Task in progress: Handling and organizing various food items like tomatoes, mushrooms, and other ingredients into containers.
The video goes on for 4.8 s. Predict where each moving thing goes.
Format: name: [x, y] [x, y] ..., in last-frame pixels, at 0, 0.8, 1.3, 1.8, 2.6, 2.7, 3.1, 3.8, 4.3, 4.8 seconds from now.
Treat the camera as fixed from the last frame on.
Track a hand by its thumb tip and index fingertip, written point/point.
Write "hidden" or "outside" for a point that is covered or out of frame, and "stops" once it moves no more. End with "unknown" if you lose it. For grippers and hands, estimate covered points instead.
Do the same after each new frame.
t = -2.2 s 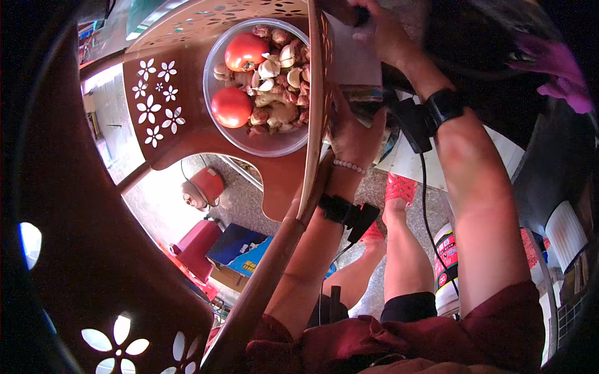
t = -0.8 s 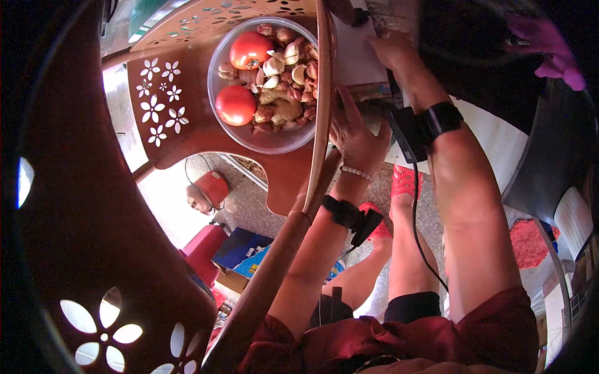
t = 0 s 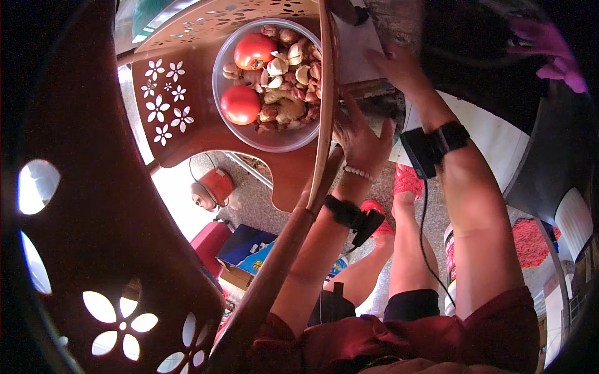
stack of booklets with white cover: [360, 54] [363, 59] [360, 59] [355, 55] [355, 53] [352, 61] [352, 61] [358, 58] [360, 61] [365, 71]
left hand: [390, 124]/[342, 90] [373, 153]/[373, 144] [388, 155]/[371, 132] [391, 158]/[389, 127] [351, 188]/[345, 178] [342, 187]/[335, 179] [338, 176]/[329, 157] [374, 162]/[358, 145] [370, 120]/[361, 109] [378, 156]/[351, 133]
right hand: [369, 55]/[376, 50] [384, 128]/[397, 108] [384, 79]/[394, 75] [373, 71]/[381, 67] [362, 47]/[384, 24] [358, 26]/outside [358, 20]/[356, 11] [368, 53]/[378, 50] [365, 46]/[370, 41] [381, 86]/[391, 90]

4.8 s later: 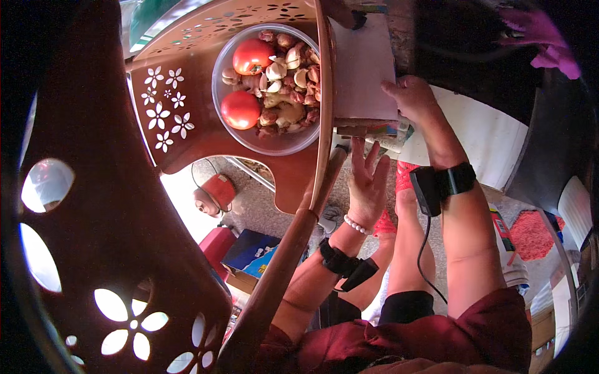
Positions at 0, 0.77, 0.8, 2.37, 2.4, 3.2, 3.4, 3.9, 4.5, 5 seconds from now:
stack of booklets with white cover: [363, 73] [368, 51] [368, 50] [362, 53] [358, 52] [358, 51] [365, 56] [362, 52] [361, 49] [364, 48]
left hand: [379, 156]/[352, 134] [391, 127]/[357, 94] [392, 126]/[358, 92] [392, 136]/[369, 99] [390, 136]/[367, 99] [390, 135]/[364, 102] [394, 137]/[370, 105] [402, 133]/[374, 99] [402, 131]/[374, 97] [406, 130]/[374, 96]
right hand: [379, 87]/[389, 90] [384, 52]/[388, 62] [383, 52]/[386, 63] [376, 9]/[363, 3] [375, 8]/[362, 3] [378, 3]/outside [374, 1]/outside outside outside outside

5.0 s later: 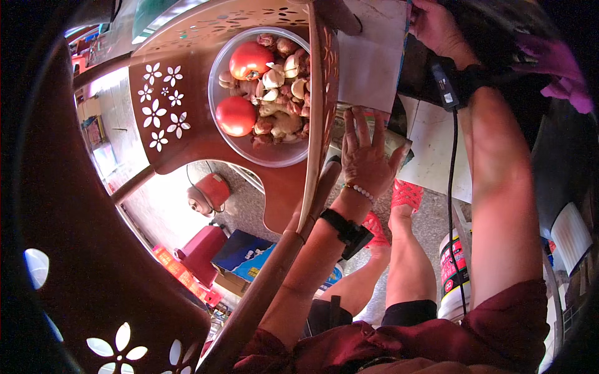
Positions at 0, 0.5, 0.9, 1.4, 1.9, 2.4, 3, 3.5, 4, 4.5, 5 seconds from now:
stack of booklets with white cover: [369, 60] [369, 59] [366, 59] [361, 60] [363, 70] [360, 73] [351, 75] [356, 80] [356, 80] [356, 80] [354, 65]
left hand: [405, 148]/[375, 111] [407, 148]/[380, 111] [410, 150]/[388, 108] [395, 152]/[373, 109] [400, 152]/[375, 109] [400, 142]/[371, 101] [392, 124]/[357, 88] [337, 210]/[341, 200] [308, 183]/[333, 173] [305, 182]/[333, 174] [309, 179]/[329, 170]
right hand: [410, 0]/outside [400, 7]/outside [403, 13]/[397, 9] [372, 40]/[371, 39] [367, 25]/[372, 10] [339, 33]/[330, 15] [346, 53]/[342, 30] [350, 49]/[346, 27] [345, 45]/[341, 26] [355, 45]/[343, 23] [358, 62]/[367, 57]

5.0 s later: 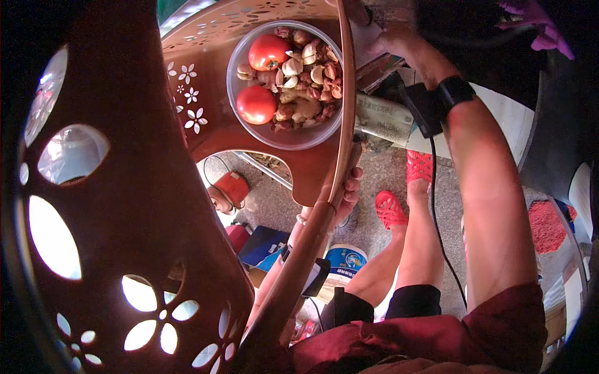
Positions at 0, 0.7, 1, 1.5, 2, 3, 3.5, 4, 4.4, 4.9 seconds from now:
left hand: [335, 161]/[354, 152] [333, 167]/[357, 156] [337, 164]/[356, 155] [391, 154]/[388, 137] [406, 103]/[379, 77] [402, 107]/[370, 84] [406, 107]/[358, 86] [399, 97]/[351, 80] [396, 95]/[349, 80] [395, 101]/[360, 80]
right hand: [372, 48]/[380, 44] [382, 32]/[376, 23] [374, 49]/[376, 44] [377, 44]/[389, 35] [383, 48]/[388, 48] [372, 1]/[363, 2] outside/[355, 2] outside [385, 4]/[380, 6] [388, 3]/[384, 7]

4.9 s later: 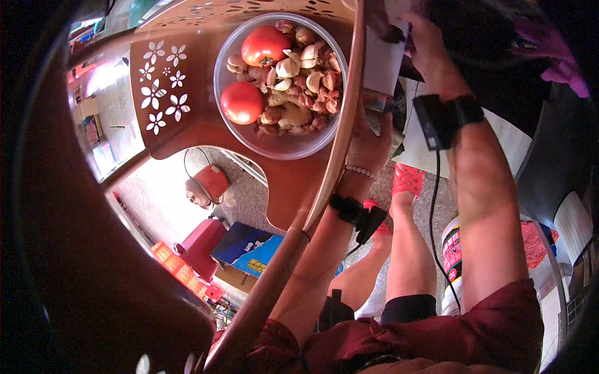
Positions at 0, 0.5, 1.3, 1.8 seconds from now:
left hand: [390, 119]/[356, 91] [400, 128]/[366, 90] [389, 120]/[358, 90] [385, 122]/[355, 91]
right hand: [401, 12]/[395, 16] outside/[359, 5] [400, 18]/[398, 14] [409, 33]/[416, 37]

